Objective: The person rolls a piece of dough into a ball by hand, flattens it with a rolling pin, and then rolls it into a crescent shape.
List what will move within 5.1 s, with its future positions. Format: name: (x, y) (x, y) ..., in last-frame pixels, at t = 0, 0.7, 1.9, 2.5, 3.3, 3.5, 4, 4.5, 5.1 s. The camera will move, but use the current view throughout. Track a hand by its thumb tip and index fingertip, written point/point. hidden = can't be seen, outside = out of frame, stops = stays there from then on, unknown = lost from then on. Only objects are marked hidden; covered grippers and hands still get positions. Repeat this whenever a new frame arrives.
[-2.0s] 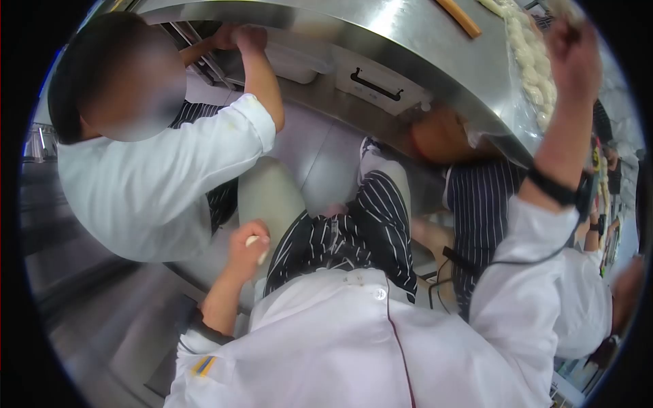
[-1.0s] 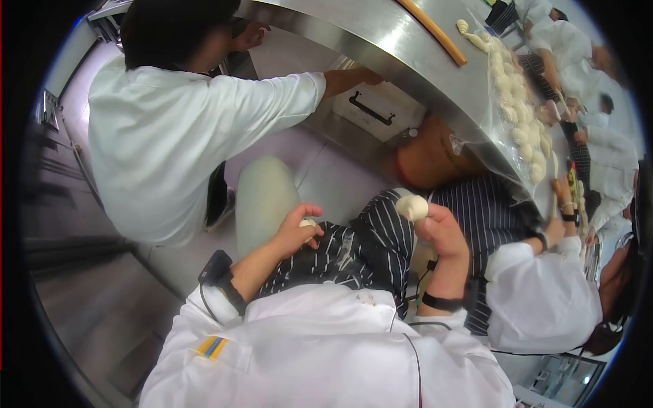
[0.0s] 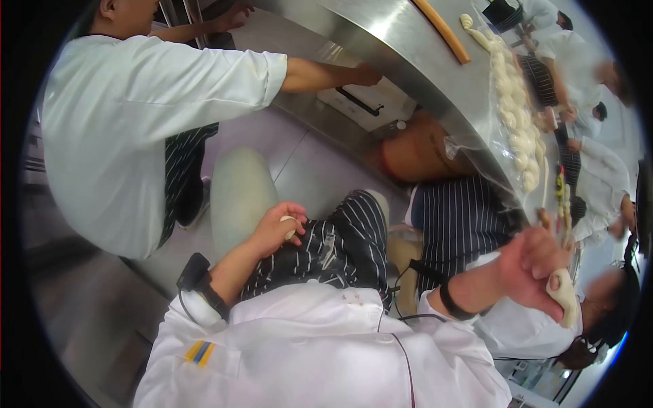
large twisted dough piece: (562, 294) (448, 140) (596, 337) (414, 137) (571, 319) (545, 235) (409, 135) (461, 148) (490, 236)
right hand: (549, 330)/(548, 287) (457, 158)/(430, 147) (611, 309)/(602, 293) (417, 160)/(400, 156) (560, 349)/(552, 299) (549, 185)/(517, 182) (426, 158)/(416, 149) (453, 222)/(479, 147) (459, 234)/(491, 218)

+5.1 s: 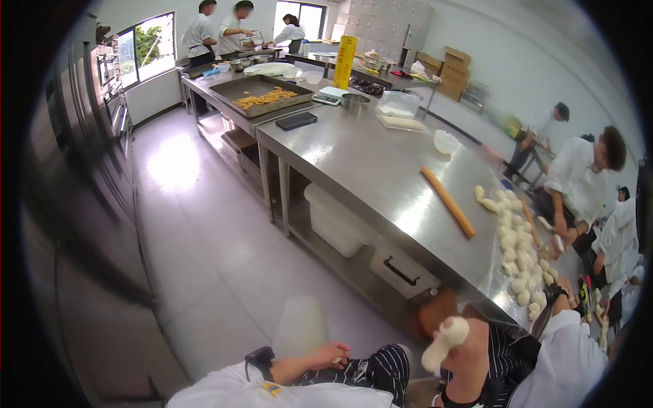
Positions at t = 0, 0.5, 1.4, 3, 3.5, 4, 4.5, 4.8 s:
large twisted dough piece: (446, 341) (464, 381) (445, 335) hidden (524, 227) (399, 266) (552, 372) (438, 306)
right hand: (432, 343)/(442, 330) (454, 343)/(476, 339) (436, 326)/(446, 323) unknown

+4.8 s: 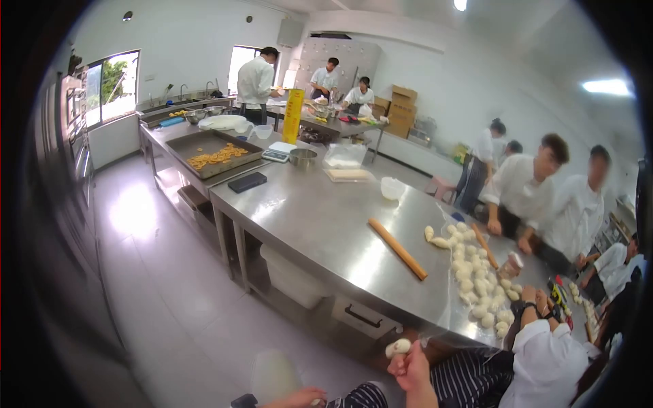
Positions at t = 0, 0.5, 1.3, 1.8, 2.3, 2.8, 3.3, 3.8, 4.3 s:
large twisted dough piece: (398, 348) (386, 355) (459, 348) (454, 350) (397, 342) (373, 347) (410, 322) (398, 331) (436, 381)
right hand: (423, 341)/(401, 345) (398, 348)/(384, 359) (457, 379)/(432, 367) (452, 375)/(429, 373) (402, 345)/(395, 348) (372, 357)/(364, 369) (388, 347)/(389, 329) (398, 357)/(394, 335) (417, 375)/(420, 362)

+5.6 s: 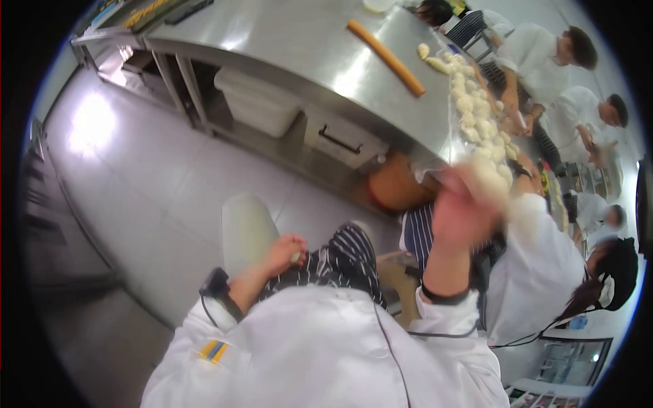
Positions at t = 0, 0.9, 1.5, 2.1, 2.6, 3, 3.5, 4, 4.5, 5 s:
large twisted dough piece: (486, 184) (538, 311) (504, 253) (400, 216) (389, 229) (381, 220) (373, 219) (487, 141) (407, 135) (454, 117)
right hand: (475, 162)/(443, 162) (523, 329)/(508, 277) (496, 262)/(490, 196) (394, 214)/(394, 198) (404, 230)/(385, 220) (366, 236)/(373, 215) (376, 224)/(365, 217) (474, 154)/(473, 134) (386, 156)/(404, 141) (414, 150)/(444, 117)

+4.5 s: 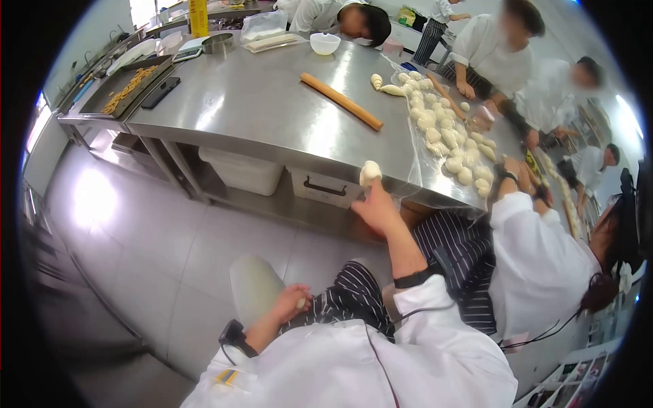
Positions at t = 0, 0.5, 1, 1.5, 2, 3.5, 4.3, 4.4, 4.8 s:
large twisted dough piece: (370, 173) (401, 148) (389, 166) (387, 167) (383, 173) (324, 237) (310, 254) (308, 258) (324, 254)
small dough lump: (301, 303) (301, 303) (300, 303) (301, 303) (301, 305) (284, 264) (253, 280) (260, 272) (272, 278)
left hand: (305, 292)/(308, 288) (305, 292)/(309, 289) (304, 293)/(307, 289) (306, 292)/(308, 288) (307, 294)/(308, 289) (297, 254)/(297, 260) (230, 265)/(249, 262) (230, 258)/(254, 251) (226, 262)/(271, 252)
right hand: (356, 198)/(370, 179) (372, 189)/(391, 151) (375, 191)/(382, 165) (374, 194)/(384, 170) (370, 204)/(376, 192) (329, 258)/(337, 258) (316, 282)/(321, 271) (315, 287)/(312, 269) (322, 290)/(313, 253)

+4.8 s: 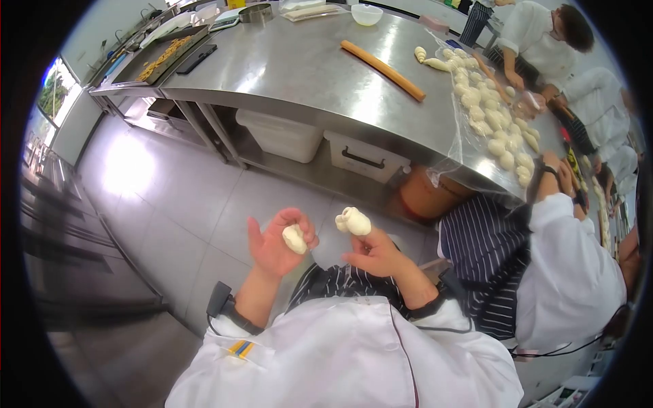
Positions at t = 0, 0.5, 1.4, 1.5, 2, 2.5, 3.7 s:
large twisted dough piece: (353, 221) (350, 230) (430, 210) (430, 207) (427, 183) (483, 165) (463, 107)
small dough lump: (294, 239) (301, 232) (296, 249) (295, 246) (299, 212) (345, 214) (283, 80)
left hand: (248, 218)/(295, 211) (272, 222)/(301, 198) (289, 230)/(302, 229) (288, 227)/(301, 228) (305, 204)/(309, 207) (349, 199)/(353, 204) (297, 80)/(295, 76)
right hand: (346, 259)/(341, 219) (344, 272)/(334, 228) (404, 238)/(423, 201) (404, 232)/(423, 198) (397, 204)/(415, 176) (451, 171)/(477, 150) (437, 117)/(462, 104)

